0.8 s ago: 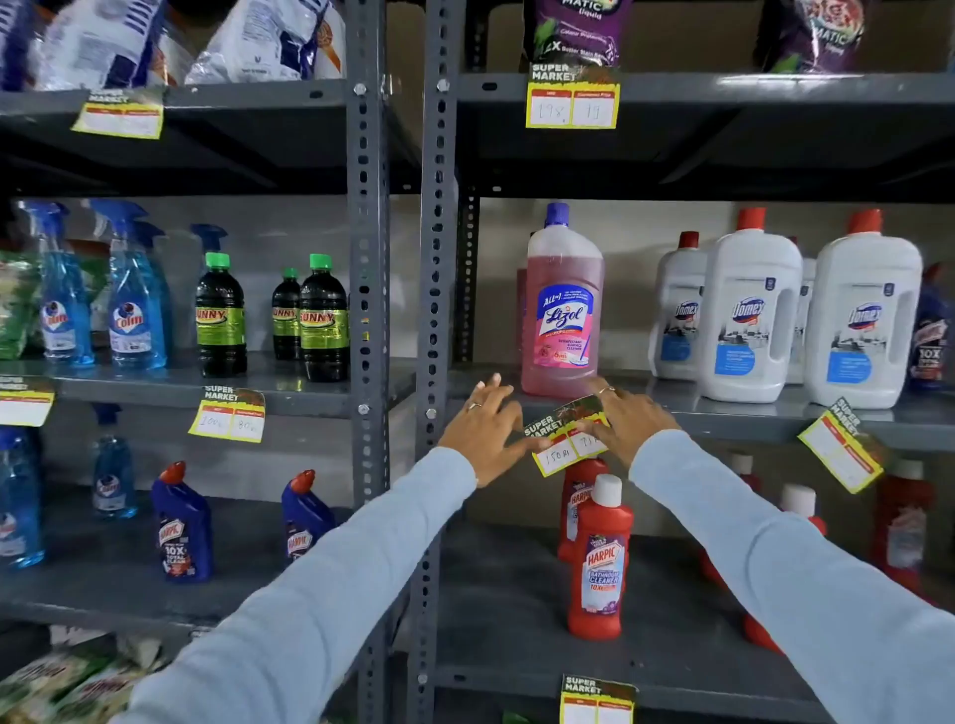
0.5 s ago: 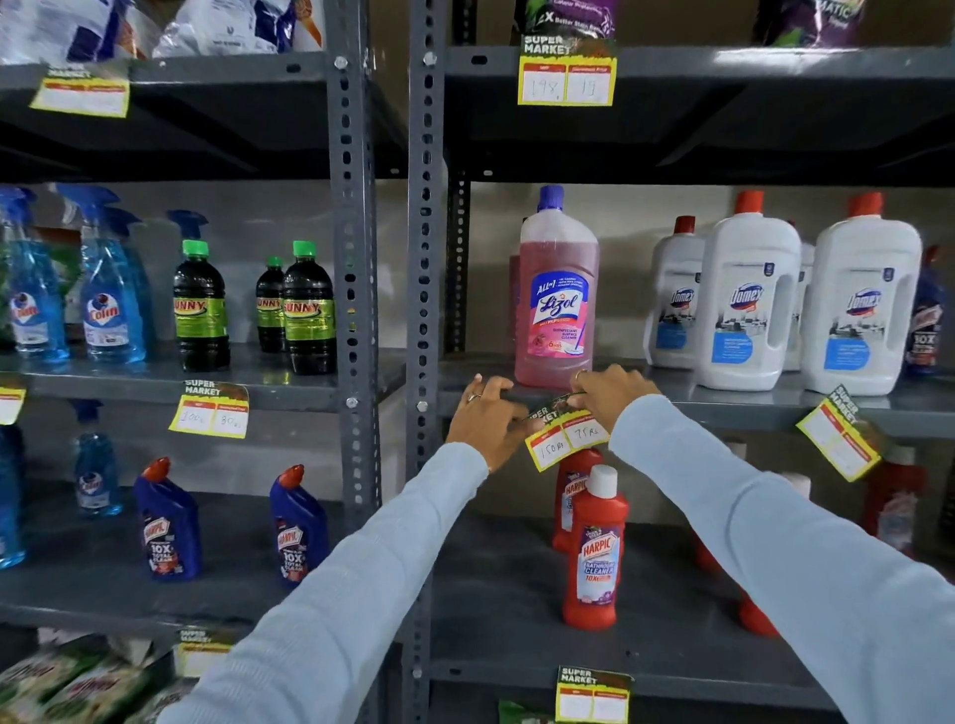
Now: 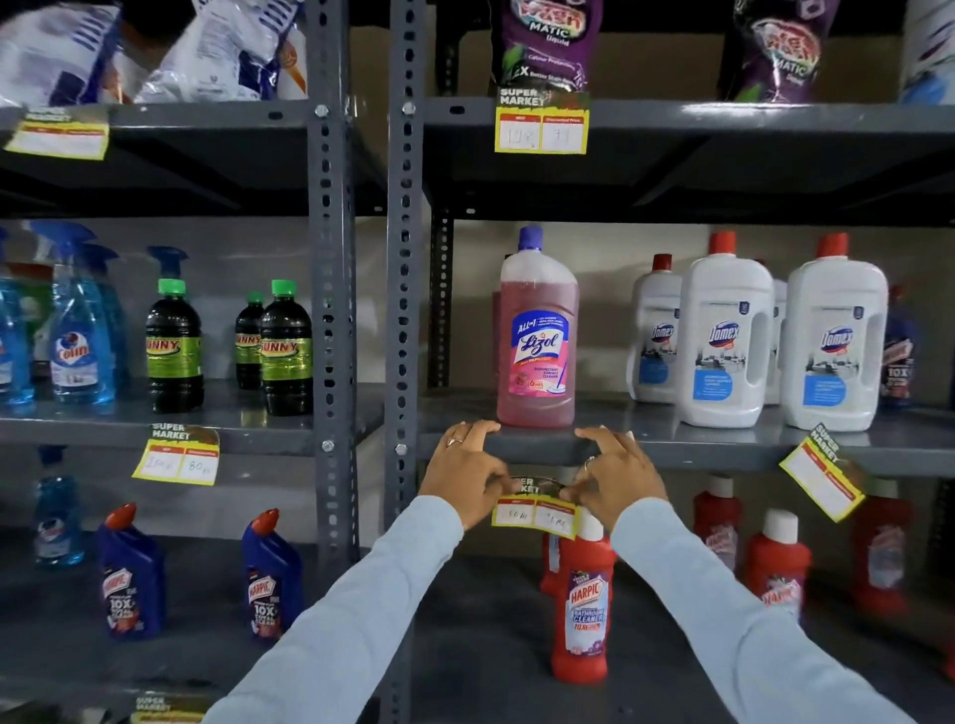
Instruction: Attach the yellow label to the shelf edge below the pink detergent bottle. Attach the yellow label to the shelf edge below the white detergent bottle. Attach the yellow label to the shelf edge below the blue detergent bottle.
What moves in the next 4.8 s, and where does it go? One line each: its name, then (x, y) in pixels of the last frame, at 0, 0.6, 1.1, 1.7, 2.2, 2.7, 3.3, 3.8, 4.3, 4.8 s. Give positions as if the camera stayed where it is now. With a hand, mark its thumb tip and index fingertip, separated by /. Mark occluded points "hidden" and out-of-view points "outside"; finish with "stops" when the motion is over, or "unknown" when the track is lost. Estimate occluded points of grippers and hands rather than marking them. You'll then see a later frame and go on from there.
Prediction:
yellow price label: (534, 509) (536, 470) (536, 470) (536, 470) (536, 470) (536, 470) (536, 470) hidden hidden hidden
yellow price label: (822, 472) (822, 472) (822, 472) (822, 481) (851, 520) (845, 481) stops
left hand: (513, 480)/(508, 482) (514, 448)/(490, 460) (513, 445)/(521, 394) (827, 443)/(813, 418) (834, 498)/(812, 501) (809, 450)/(794, 460) (788, 451)/(811, 436) outside outside outside
right hand: (563, 498)/(568, 493) (548, 444)/(589, 435) (680, 446)/(680, 430) (857, 478)/(855, 483) (878, 497)/(871, 491) (870, 449)/(905, 461) (923, 454)/(925, 434) outside outside outside

